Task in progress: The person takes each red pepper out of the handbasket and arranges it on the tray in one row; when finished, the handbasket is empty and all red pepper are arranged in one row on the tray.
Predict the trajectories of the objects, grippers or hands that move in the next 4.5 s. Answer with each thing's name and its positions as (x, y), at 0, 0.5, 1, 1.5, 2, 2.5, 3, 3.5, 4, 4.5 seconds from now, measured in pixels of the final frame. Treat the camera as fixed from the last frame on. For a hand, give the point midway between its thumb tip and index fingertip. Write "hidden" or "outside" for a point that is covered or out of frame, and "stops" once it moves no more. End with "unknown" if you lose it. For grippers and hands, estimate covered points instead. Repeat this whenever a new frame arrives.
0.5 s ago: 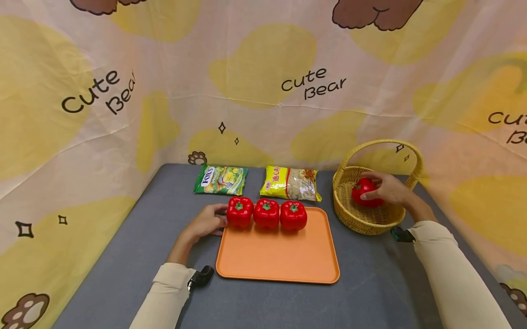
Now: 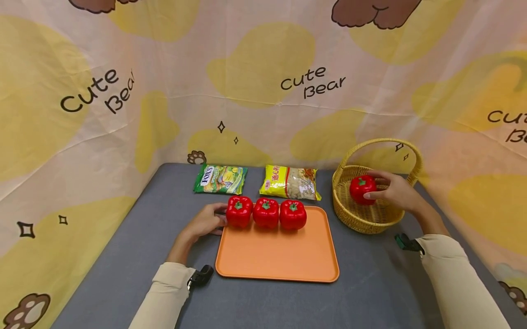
red bell pepper: (363, 190) (361, 190) (344, 196) (328, 205) (323, 212) (319, 217) stops
right hand: (363, 183) (363, 185) (347, 193) (330, 201) (325, 209) (321, 213) stops

